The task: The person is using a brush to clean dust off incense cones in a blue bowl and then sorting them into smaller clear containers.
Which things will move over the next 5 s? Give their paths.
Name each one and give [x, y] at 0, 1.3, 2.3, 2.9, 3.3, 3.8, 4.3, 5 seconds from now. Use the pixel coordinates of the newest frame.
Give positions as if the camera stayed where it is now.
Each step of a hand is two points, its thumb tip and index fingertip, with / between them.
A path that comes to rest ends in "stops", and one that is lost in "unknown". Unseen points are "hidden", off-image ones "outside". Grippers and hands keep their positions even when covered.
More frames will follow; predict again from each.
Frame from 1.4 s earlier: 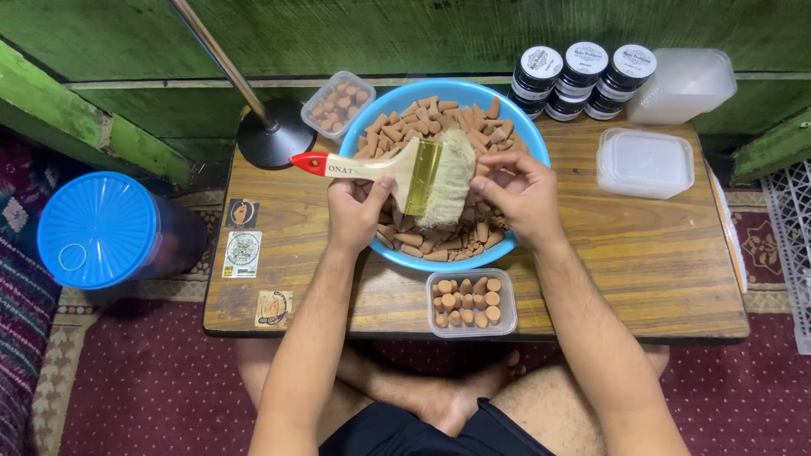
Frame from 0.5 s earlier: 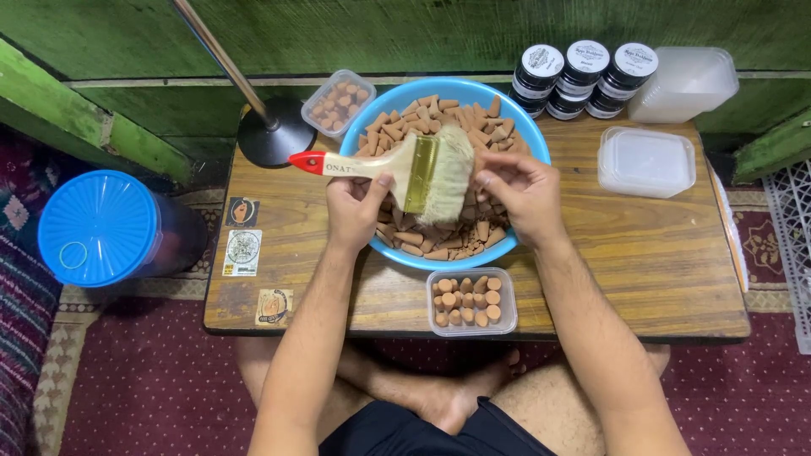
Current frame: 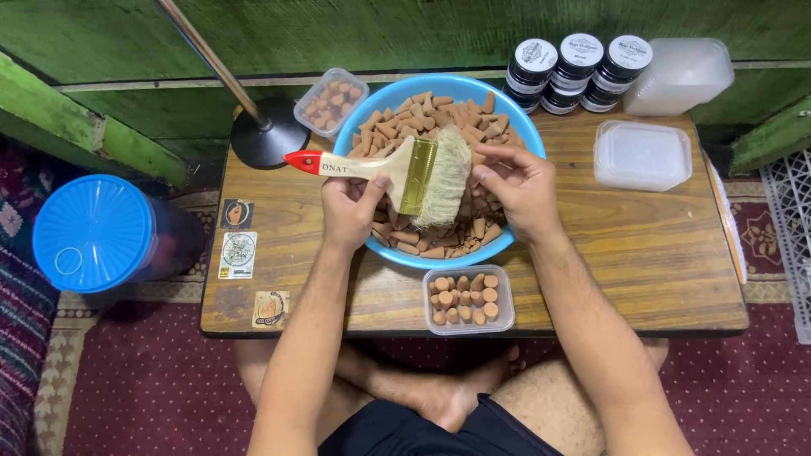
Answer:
wide paintbrush with red-tipped handle: [394, 172] [369, 163] [382, 178] [397, 166] [400, 163] [388, 161] [379, 158] [397, 167]
brown incense cone: [478, 161] [462, 193] [461, 168] [477, 172] [482, 171] [468, 162] [471, 156] [473, 173]
left hand: [384, 175]/[378, 173] [361, 169]/[353, 166] [383, 184]/[369, 179] [383, 166]/[385, 167] [388, 162]/[384, 163] [380, 164]/[377, 165] [368, 160]/[367, 163] [385, 167]/[383, 171]
right hand: [479, 169]/[482, 146] [457, 199]/[462, 175] [469, 177]/[472, 154] [475, 177]/[490, 140] [473, 175]/[492, 139] [473, 172]/[497, 133] [481, 166]/[508, 132] [470, 182]/[479, 151]

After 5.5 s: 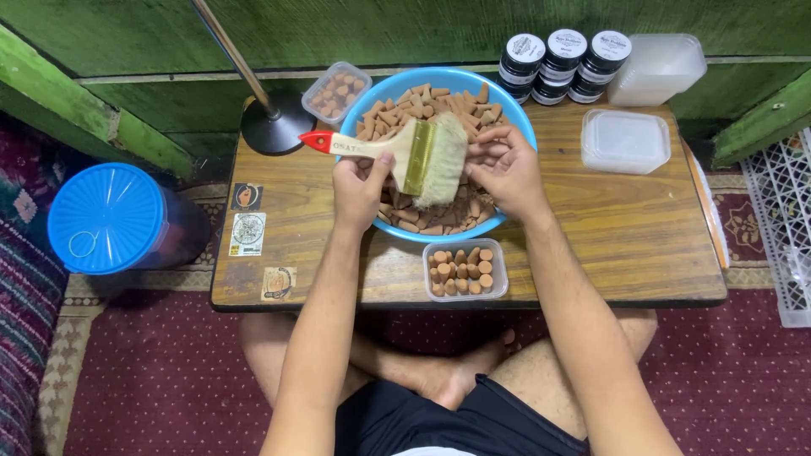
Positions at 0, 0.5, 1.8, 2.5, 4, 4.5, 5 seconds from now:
wide paintbrush with red-tipped handle: [397, 153] [394, 150] [392, 144] [380, 140] [397, 150] stops
right hand: [469, 168]/[479, 134] [478, 157]/[490, 127] [466, 159]/[468, 141] [481, 153]/[484, 133] [472, 165]/[487, 133] [473, 160]/[503, 121] [471, 157]/[476, 139]

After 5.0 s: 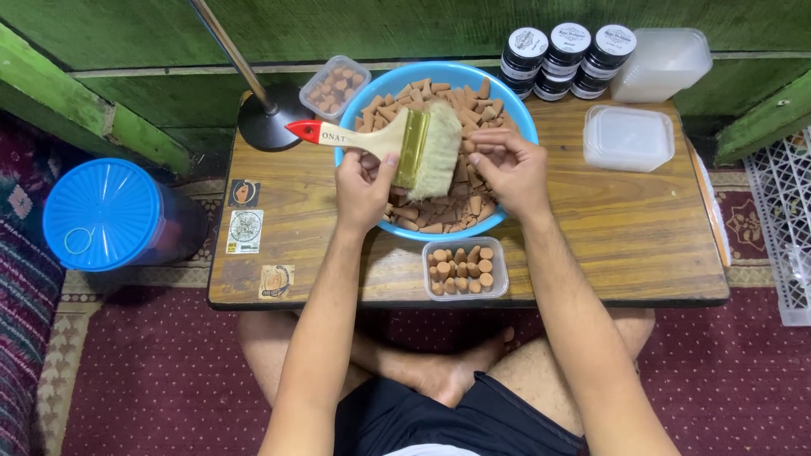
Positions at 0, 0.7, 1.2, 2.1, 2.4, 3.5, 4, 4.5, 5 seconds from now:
right hand: [471, 154]/[476, 135] [472, 158]/[488, 122] [477, 154]/[491, 116] [482, 151]/[495, 119] [469, 162]/[478, 131] [469, 163]/[489, 120] [465, 169]/[484, 125] [467, 163]/[491, 121] [470, 162]/[492, 122]

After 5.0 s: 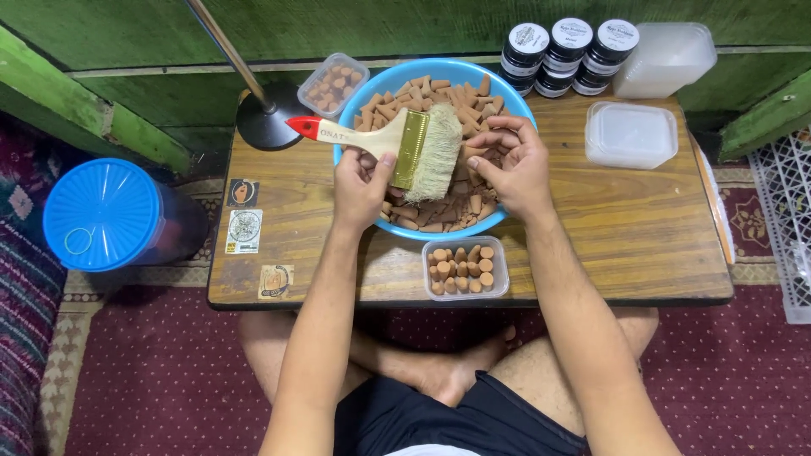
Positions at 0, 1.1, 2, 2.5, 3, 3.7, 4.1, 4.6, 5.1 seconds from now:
left hand: [387, 156]/[380, 147] [400, 153]/[390, 165] [397, 146]/[394, 172] [409, 156]/[394, 169] [399, 152]/[385, 164] [398, 154]/[386, 167] [400, 153]/[385, 163] [401, 154]/[390, 162] [397, 154]/[386, 154]
right hand: [470, 158]/[491, 117] [470, 148]/[472, 137] [482, 137]/[481, 139] [470, 146]/[474, 134] [469, 151]/[469, 137] [473, 151]/[468, 137] [473, 151]/[469, 142] [471, 154]/[471, 144] [471, 158]/[477, 148]

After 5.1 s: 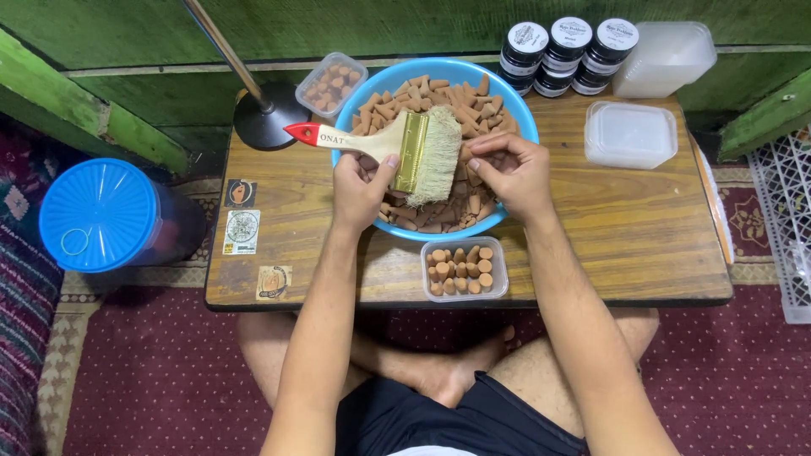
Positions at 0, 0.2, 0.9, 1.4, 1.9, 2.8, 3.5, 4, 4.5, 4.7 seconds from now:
wide paintbrush with red-tipped handle: [388, 147] [389, 148] [384, 146] [390, 149] [366, 173] [386, 201] [388, 201] [388, 204] [383, 202] [364, 180]
brown incense cone: [466, 153] [465, 157] [458, 165] [466, 150] [479, 158] [440, 289] [444, 290] [444, 291] hidden hidden
left hand: [397, 154]/[385, 155] [400, 157]/[387, 158] [392, 152]/[382, 162] [398, 159]/[388, 165] [377, 185]/[362, 175] [404, 208]/[390, 216] [406, 210]/[391, 216] [406, 210]/[393, 220] [402, 208]/[387, 214] [374, 190]/[369, 197]
right hand: [471, 158]/[477, 148] [466, 166]/[470, 152] [455, 176]/[461, 164] [465, 159]/[471, 145] [475, 171]/[479, 153] [453, 296]/[447, 294] [460, 296]/[453, 300] [470, 292]/[456, 300] [480, 280]/[464, 282] [501, 249]/[484, 247]

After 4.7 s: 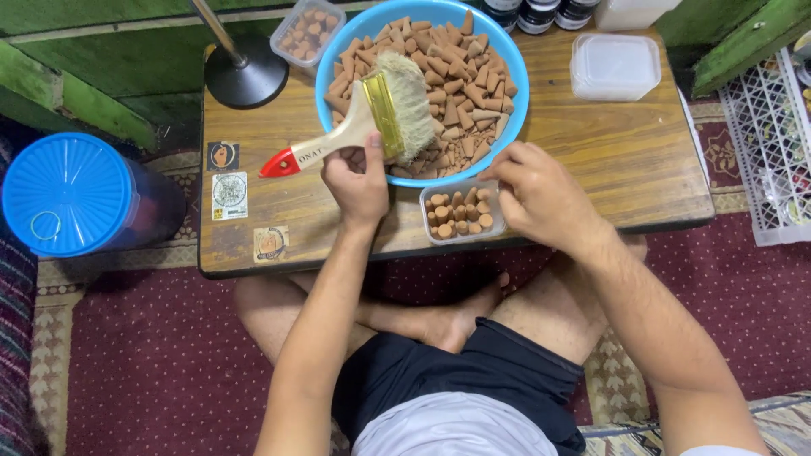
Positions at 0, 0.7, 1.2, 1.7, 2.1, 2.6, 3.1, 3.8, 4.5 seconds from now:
wide paintbrush with red-tipped handle: [361, 124] [325, 71] [322, 73] [332, 76] [380, 70] [366, 75] [374, 79] [362, 81] [377, 87]
brown incense cone: hidden hidden hidden [455, 71] [454, 83] [449, 73] [451, 79] [457, 62] [454, 95]
left hand: [373, 133]/[367, 143] [340, 78]/[338, 88] [335, 79]/[336, 94] [344, 81]/[344, 98] [384, 80]/[370, 79] [373, 84]/[364, 91] [380, 92]/[366, 93] [369, 89]/[358, 91] [381, 98]/[368, 96]
right hand: [506, 183]/[489, 183] [524, 66]/[520, 57] [477, 96]/[478, 82] [463, 81]/[463, 52] [454, 93]/[464, 57] [458, 80]/[485, 52] [449, 92]/[460, 61] [466, 75]/[468, 52] [451, 103]/[456, 68]

